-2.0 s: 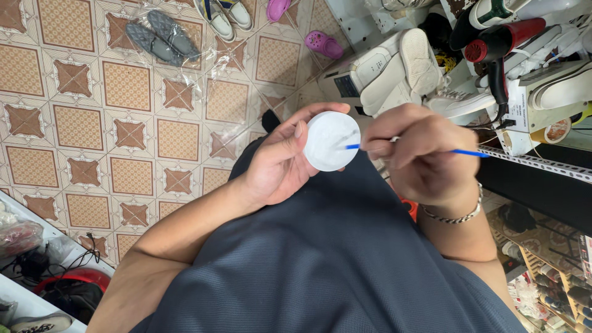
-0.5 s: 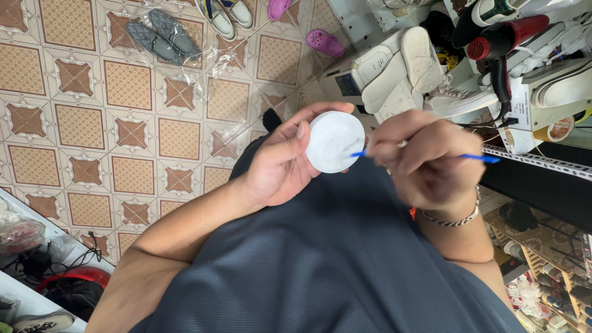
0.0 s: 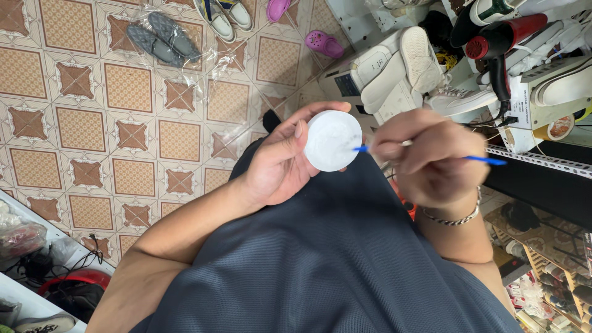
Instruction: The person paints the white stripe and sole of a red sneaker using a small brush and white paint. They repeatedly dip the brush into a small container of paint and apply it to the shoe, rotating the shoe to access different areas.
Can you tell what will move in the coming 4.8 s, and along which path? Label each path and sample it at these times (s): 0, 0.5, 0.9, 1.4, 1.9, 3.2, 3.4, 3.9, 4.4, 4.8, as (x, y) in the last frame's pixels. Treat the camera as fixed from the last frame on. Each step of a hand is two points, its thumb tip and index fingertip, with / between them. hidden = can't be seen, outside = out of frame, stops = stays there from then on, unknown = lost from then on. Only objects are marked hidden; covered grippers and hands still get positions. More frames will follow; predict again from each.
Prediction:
small round white paint container: (332, 141) (330, 141) (331, 144) (341, 135) (408, 111) outside outside stops
small blue-handled paintbrush: (421, 154) (409, 158) (428, 150) (454, 153) (546, 148) outside outside outside outside outside
red sneaker with white stripe and black sole: hidden hidden hidden hidden hidden outside outside outside outside (480, 64)
left hand: (300, 125)/(339, 105) (299, 127)/(338, 106) (301, 130)/(340, 107) (319, 137)/(345, 97) (390, 133)/(396, 73) outside outside unknown
right hand: (389, 140)/(412, 158) (384, 137)/(412, 157) (388, 137)/(415, 161) (425, 142)/(452, 154) (550, 141)/(566, 151) outside outside outside outside outside

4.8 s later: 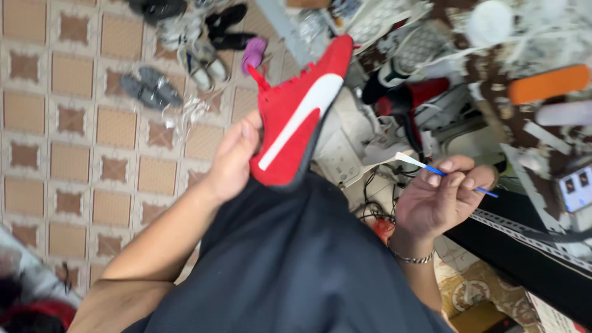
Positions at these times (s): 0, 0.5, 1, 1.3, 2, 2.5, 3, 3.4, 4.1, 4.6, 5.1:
small blue-handled paintbrush: (445, 176) (346, 189) (337, 190) (336, 195) (343, 189) (336, 206) (343, 188) (335, 207) (364, 168) (369, 171) (361, 180)
red sneaker with white stripe and black sole: (298, 116) (251, 141) (252, 142) (254, 142) (256, 143) (256, 142) (251, 144) (256, 143) (259, 141) (263, 142) (266, 140)
left hand: (248, 121)/(290, 104) (202, 185)/(257, 143) (199, 192)/(256, 148) (202, 196)/(257, 153) (206, 202)/(254, 152) (206, 203)/(256, 153) (203, 202)/(258, 151) (210, 204)/(258, 152) (206, 205)/(258, 150) (198, 194)/(259, 142) (202, 195)/(258, 141)
right hand: (460, 176)/(465, 183) (339, 186)/(369, 187) (330, 183)/(360, 184) (329, 187)/(360, 187) (330, 187)/(361, 190) (326, 197)/(359, 197) (325, 191)/(358, 193) (327, 195)/(359, 198) (347, 172)/(376, 179) (354, 158)/(380, 174) (356, 159)/(382, 172)

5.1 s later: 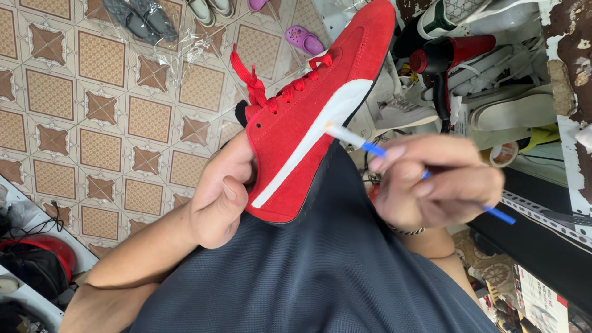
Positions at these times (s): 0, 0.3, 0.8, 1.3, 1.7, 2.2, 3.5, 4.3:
small blue-handled paintbrush: (418, 173) (430, 157) (429, 150) (437, 155) (430, 165) (478, 141) (395, 115) (403, 127)
red sneaker with white stripe and black sole: (313, 116) (313, 114) (312, 118) (312, 118) (310, 120) (284, 102) (357, 76) (343, 147)
left hand: (226, 187)/(289, 111) (227, 184)/(285, 111) (222, 179)/(287, 114) (220, 174)/(287, 112) (210, 161)/(282, 105) (216, 166)/(262, 90) (300, 53)/outside (298, 140)/(309, 120)
right hand: (416, 146)/(447, 166) (422, 134)/(450, 161) (427, 130)/(455, 147) (431, 137)/(461, 152) (424, 152)/(453, 165) (490, 150)/(492, 152) (355, 149)/(358, 72) (383, 182)/(358, 78)

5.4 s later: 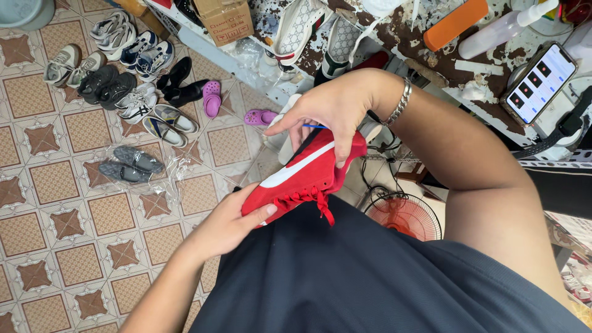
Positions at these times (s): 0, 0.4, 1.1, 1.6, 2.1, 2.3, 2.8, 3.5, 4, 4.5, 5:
small blue-handled paintbrush: (314, 126) outside outside outside outside outside (318, 181) (307, 195) (309, 191) (311, 189) (316, 192)
red sneaker with white stripe and black sole: (303, 176) (263, 172) (248, 159) (246, 155) (246, 150) (246, 136) (231, 128) (229, 129) (226, 130) (229, 129) (231, 127)
left hand: (274, 210)/(278, 188) (239, 214)/(231, 190) (211, 202)/(201, 174) (207, 205)/(197, 172) (207, 203)/(194, 172) (208, 199)/(194, 169) (191, 187)/(182, 160) (185, 191)/(176, 163) (204, 186)/(174, 168) (211, 187)/(172, 168) (211, 186)/(172, 169)
right hand: (343, 168)/(261, 131) (500, 5)/outside outside outside outside outside (313, 177)/(338, 173) (295, 197)/(328, 191) (297, 194)/(329, 188) (300, 190)/(332, 184) (309, 194)/(336, 191)

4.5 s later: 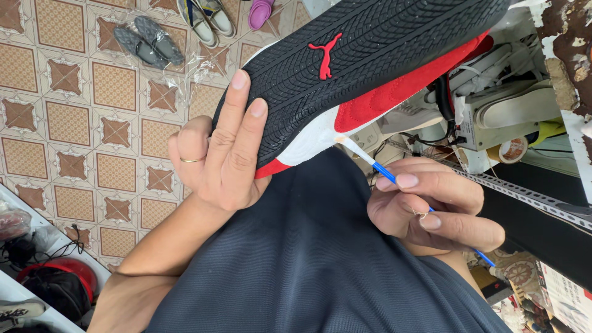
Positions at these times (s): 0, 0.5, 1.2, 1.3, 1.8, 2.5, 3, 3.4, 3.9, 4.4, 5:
small blue-handled paintbrush: (414, 201) (423, 208) (422, 201) (415, 203) (431, 207) (391, 197) (390, 201) (489, 150) (492, 37) (427, 42) (362, 48)
red sneaker with white stripe and black sole: (347, 79) (349, 77) (346, 72) (347, 72) (342, 64) (327, 69) (326, 66) (327, 66) (342, 92) (373, 143) (382, 153)
left hand: (283, 140)/(253, 98) (282, 139)/(254, 98) (287, 140)/(252, 95) (289, 141)/(252, 94) (263, 130)/(252, 97) (246, 122)/(254, 98) (241, 128)/(250, 94) (242, 133)/(239, 85) (290, 145)/(281, 113) (322, 106)/(369, 95) (344, 108)/(356, 84)
right hand: (406, 198)/(443, 206) (418, 209)/(446, 217) (416, 203)/(444, 212) (417, 202)/(445, 209) (427, 209)/(459, 215) (377, 196)/(416, 211) (374, 196)/(417, 210) (496, 196)/(490, 166) (403, 28)/outside (334, 61)/(328, 55) (331, 84)/(328, 67)

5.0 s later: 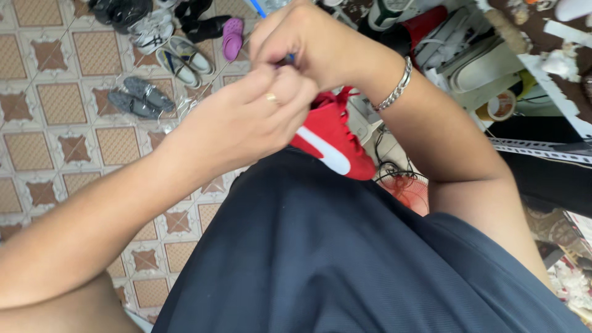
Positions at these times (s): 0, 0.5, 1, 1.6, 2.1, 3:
small blue-handled paintbrush: (283, 48) (581, 10) outside outside (466, 7) (352, 141)
red sneaker with white stripe and black sole: (328, 134) (212, 123) (231, 118) (240, 124) (241, 132) (241, 163)
left hand: (279, 103)/(282, 79) (218, 169)/(193, 138) (245, 182)/(213, 145) (251, 188)/(217, 154) (245, 194)/(217, 154) (228, 230)/(214, 182)
right hand: (268, 85)/(259, 72) outside outside outside unknown

